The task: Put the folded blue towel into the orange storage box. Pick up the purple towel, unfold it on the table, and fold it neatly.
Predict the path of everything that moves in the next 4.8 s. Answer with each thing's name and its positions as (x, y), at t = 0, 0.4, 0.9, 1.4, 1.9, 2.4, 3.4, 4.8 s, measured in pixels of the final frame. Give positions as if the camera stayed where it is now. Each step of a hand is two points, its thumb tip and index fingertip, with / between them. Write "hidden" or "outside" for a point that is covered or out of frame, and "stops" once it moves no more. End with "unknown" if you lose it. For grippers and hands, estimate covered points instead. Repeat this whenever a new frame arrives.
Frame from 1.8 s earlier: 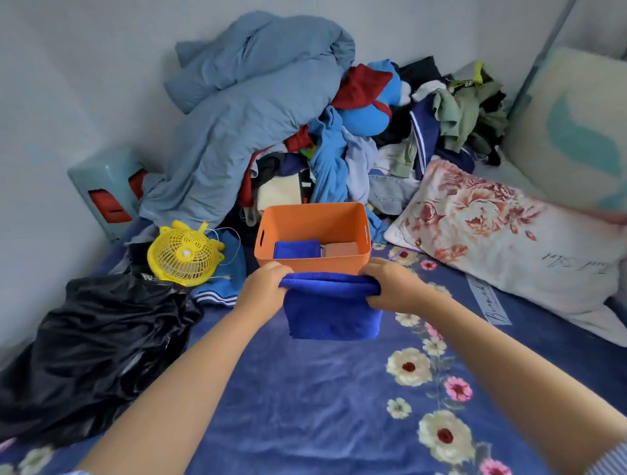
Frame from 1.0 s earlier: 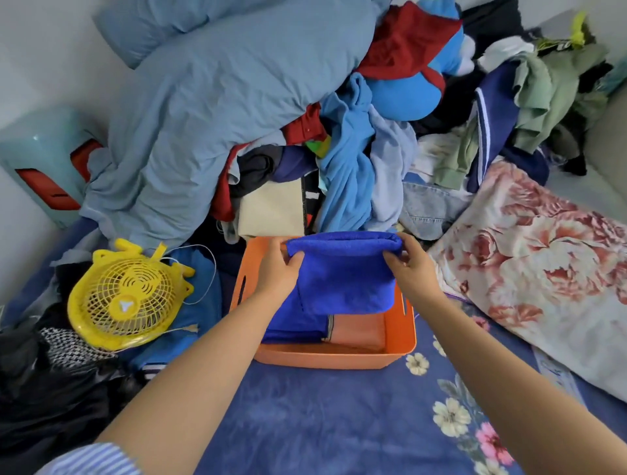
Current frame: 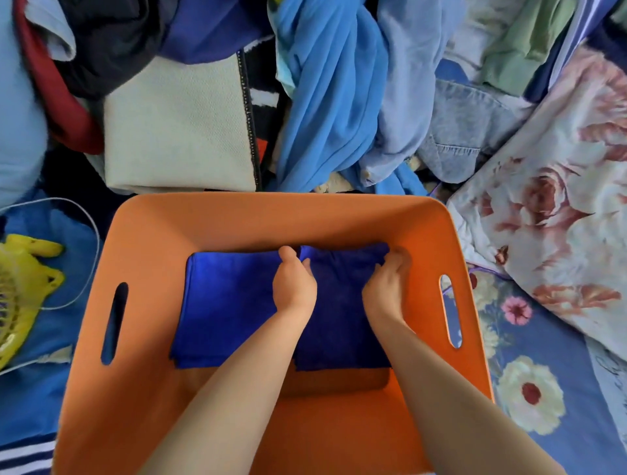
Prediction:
left hand: (303, 255)/(292, 256) (332, 303)/(320, 268) (332, 294)/(322, 259) (299, 179)/(312, 136) unknown
right hand: (381, 264)/(391, 248) (357, 285)/(366, 260) (352, 278)/(361, 252) (465, 167)/(438, 153) unknown

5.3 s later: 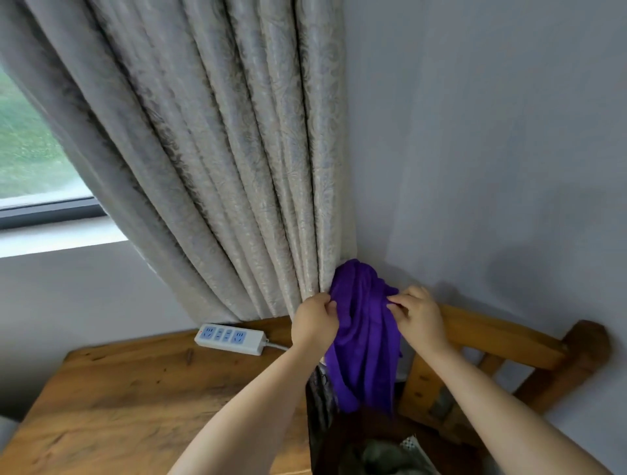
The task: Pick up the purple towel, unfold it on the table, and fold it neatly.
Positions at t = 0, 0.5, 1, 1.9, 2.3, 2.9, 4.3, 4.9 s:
purple towel: (363, 338) (313, 402) outside (10, 447) outside outside outside outside
left hand: (329, 298)/(334, 314) (201, 369)/(216, 367) outside outside outside outside outside outside
right hand: (393, 315)/(387, 308) (334, 362)/(333, 349) outside (23, 395)/outside outside outside (34, 273)/outside (96, 455)/(106, 452)

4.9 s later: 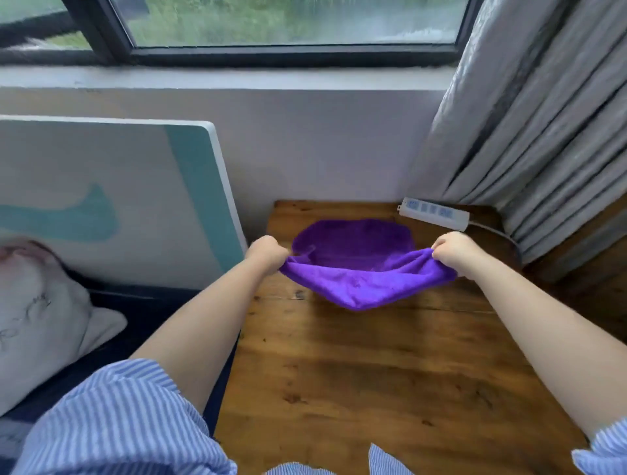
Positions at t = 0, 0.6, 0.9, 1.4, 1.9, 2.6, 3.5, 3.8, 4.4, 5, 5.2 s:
purple towel: (358, 266) (354, 352) (357, 360) (360, 359) (362, 332) (356, 329) (356, 333) (357, 335) (355, 308) (377, 186) (372, 208)
left hand: (278, 255)/(279, 264) (266, 415)/(255, 426) (293, 360)/(289, 360) (323, 311)/(313, 313) (301, 277)/(307, 266) (319, 275)/(319, 278) (293, 270)/(291, 270) (291, 272)/(290, 270) (284, 225)/(283, 225) (249, 142)/(256, 143) (231, 93)/(247, 91)
right hand: (439, 250)/(429, 254) (438, 436)/(435, 434) (433, 376)/(432, 383) (417, 317)/(408, 304) (414, 287)/(411, 284) (399, 281)/(399, 283) (414, 269)/(413, 272) (418, 268)/(416, 273) (444, 240)/(445, 245) (537, 174)/(525, 169) (571, 125)/(553, 127)

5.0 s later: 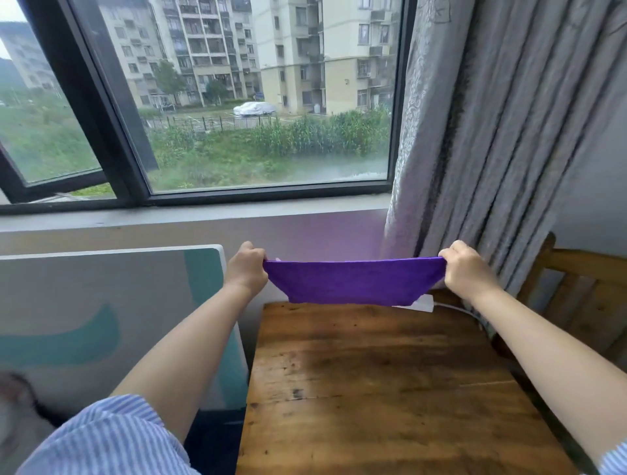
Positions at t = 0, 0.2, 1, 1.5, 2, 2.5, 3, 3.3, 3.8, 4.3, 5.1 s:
purple towel: (353, 281) (352, 297) (339, 300) (346, 323) (332, 268) (345, 367) (349, 424) (350, 435) stops
left hand: (258, 260)/(262, 259) (249, 231)/(258, 228) (243, 259)/(250, 258) (249, 273)/(257, 272) (240, 242)/(244, 240) (263, 405)/(271, 400) outside outside (279, 377)/(270, 383) (271, 363)/(269, 369) (297, 376)/(283, 362)
right hand: (453, 262)/(446, 259) (460, 232)/(452, 234) (428, 265)/(430, 265) (427, 253)/(423, 252) (413, 222)/(408, 220) (465, 436)/(451, 418) outside outside (369, 389)/(371, 382) (355, 379)/(352, 363) (371, 367)/(376, 350)

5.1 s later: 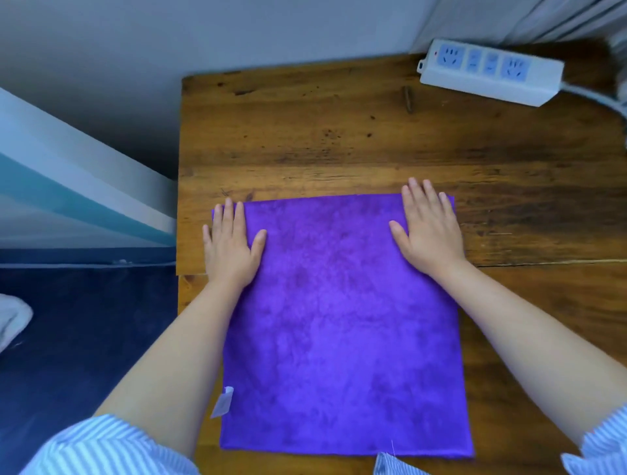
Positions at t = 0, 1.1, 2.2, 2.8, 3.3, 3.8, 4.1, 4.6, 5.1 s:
purple towel: (343, 325) (343, 325) (335, 341) (335, 449) (336, 395) (340, 383) (340, 385) (340, 376) (340, 376)
left hand: (259, 228)/(235, 201) outside/(260, 459) (243, 453)/(242, 451) (237, 472)/outside (239, 350)/(245, 363) (236, 316)/(235, 323) (226, 318)/(222, 317) (315, 399)/(306, 364) (277, 396)/(262, 361)
right hand: (390, 220)/(404, 186) (449, 463)/(435, 448) (436, 461)/(426, 449) outside (443, 340)/(435, 337) (443, 322)/(440, 317) (445, 325)/(452, 305) (342, 387)/(342, 353) (410, 395)/(427, 358)

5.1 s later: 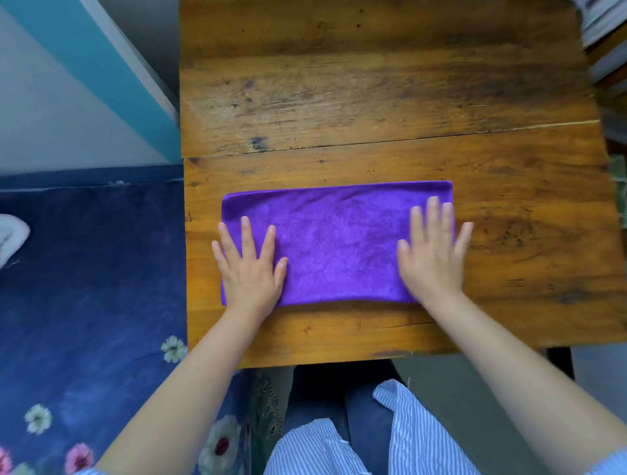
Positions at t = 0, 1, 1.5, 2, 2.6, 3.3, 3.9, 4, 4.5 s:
purple towel: (339, 244) (339, 244) (366, 263) (446, 233) (450, 258) (439, 259) (439, 266) (439, 266) (431, 271)
left hand: (282, 263)/(267, 233) (356, 237)/(364, 205) (438, 184)/(480, 178) (468, 122)/(473, 113) (378, 263)/(398, 262) (389, 283)/(385, 277) (431, 232)/(430, 194) (426, 227)/(420, 187) (423, 220)/(444, 190)
right hand: (403, 246)/(417, 215) (423, 287)/(462, 259) (464, 251)/(467, 237) (564, 164)/(559, 157) (510, 321)/(507, 314) (493, 347)/(474, 328) (471, 248)/(498, 222) (486, 251)/(515, 229) (474, 250)/(489, 217)

